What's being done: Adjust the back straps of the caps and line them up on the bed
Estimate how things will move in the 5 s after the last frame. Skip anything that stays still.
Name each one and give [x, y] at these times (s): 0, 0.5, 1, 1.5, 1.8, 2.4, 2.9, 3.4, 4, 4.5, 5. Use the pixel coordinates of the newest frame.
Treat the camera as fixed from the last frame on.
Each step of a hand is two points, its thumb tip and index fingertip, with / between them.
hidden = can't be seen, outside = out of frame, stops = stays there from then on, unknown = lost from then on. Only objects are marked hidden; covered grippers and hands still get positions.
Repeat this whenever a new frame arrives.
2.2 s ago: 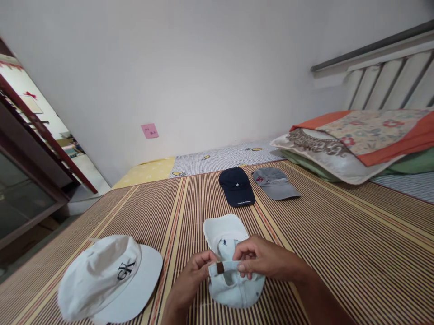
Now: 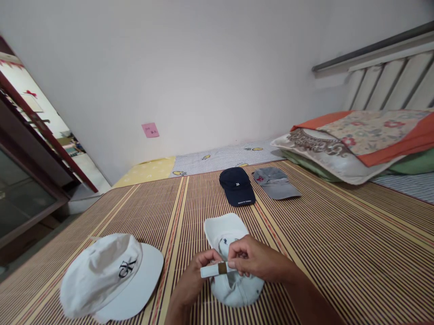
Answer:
left hand: [224, 263]/[219, 272] [224, 258]/[219, 270] [200, 254]/[212, 258] [216, 263]/[209, 265] [216, 261]/[210, 264] [223, 268]/[222, 268] [225, 261]/[224, 268] [218, 259]/[216, 261] [221, 267]/[216, 265] [221, 263]/[214, 262] [230, 276]/[223, 266]
right hand: [229, 266]/[233, 271] [228, 266]/[231, 272] [246, 275]/[241, 264] [243, 261]/[245, 264] [243, 252]/[241, 258] [235, 262]/[235, 264] [234, 264]/[234, 267] [237, 259]/[236, 264] [251, 269]/[247, 264] [252, 262]/[250, 262] [244, 272]/[245, 274]

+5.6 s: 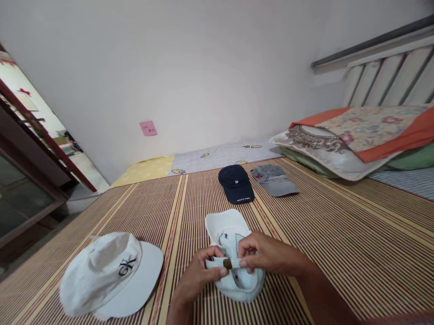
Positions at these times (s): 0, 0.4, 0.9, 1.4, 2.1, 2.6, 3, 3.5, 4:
left hand: [228, 272]/[220, 266] [227, 269]/[219, 264] [226, 266]/[225, 259] [224, 255]/[221, 262] [225, 259]/[225, 257] [225, 258]/[225, 261] [226, 258]/[224, 261] [223, 253]/[222, 253] [205, 245]/[210, 232]
right hand: [243, 268]/[244, 270] [242, 267]/[243, 270] [244, 261]/[245, 267] [243, 262]/[246, 268] [244, 258]/[247, 264] [237, 268]/[229, 257] [234, 267]/[233, 263] [240, 243]/[240, 250] [269, 231]/[258, 219]

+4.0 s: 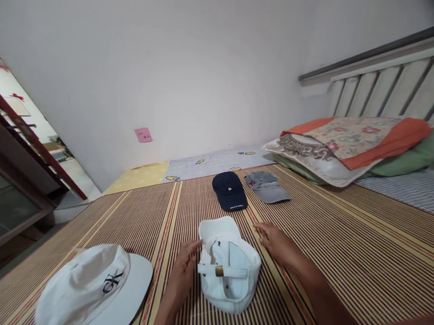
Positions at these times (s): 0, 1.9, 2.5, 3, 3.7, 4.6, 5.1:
white baseball cap with navy polo player logo: [229, 265] [230, 256] [226, 257] [223, 261] [220, 262] [227, 261] [234, 257]
left hand: [196, 256]/[202, 242] [200, 249]/[212, 243] [180, 257]/[197, 250] unknown
right hand: [261, 239]/[250, 227] [256, 220]/[237, 221] [243, 232]/[229, 232] [239, 225]/[223, 227] [238, 222]/[214, 231] [242, 218]/[222, 223] [253, 213]/[229, 214]

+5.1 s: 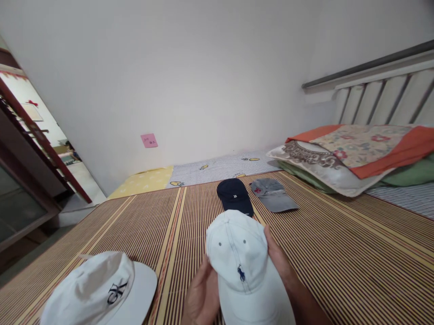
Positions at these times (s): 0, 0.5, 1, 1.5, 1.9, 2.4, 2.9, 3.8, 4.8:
white baseball cap with navy polo player logo: [243, 270] [251, 266] [264, 258] [248, 250] [228, 238] [226, 235] [206, 224] [195, 192] hidden
left hand: [208, 253]/[224, 242] [222, 266]/[227, 250] [252, 298]/[255, 276] [233, 284]/[234, 266] [221, 271]/[217, 249] [223, 276]/[218, 259] [205, 267]/[195, 251] [189, 209]/[191, 208] unknown
right hand: [262, 222]/[237, 223] [271, 220]/[247, 218] [291, 217]/[256, 213] [282, 218]/[257, 211] [250, 252]/[237, 234] [245, 247]/[235, 232] [233, 253]/[225, 239] [237, 268]/[231, 263] [235, 266]/[230, 263]

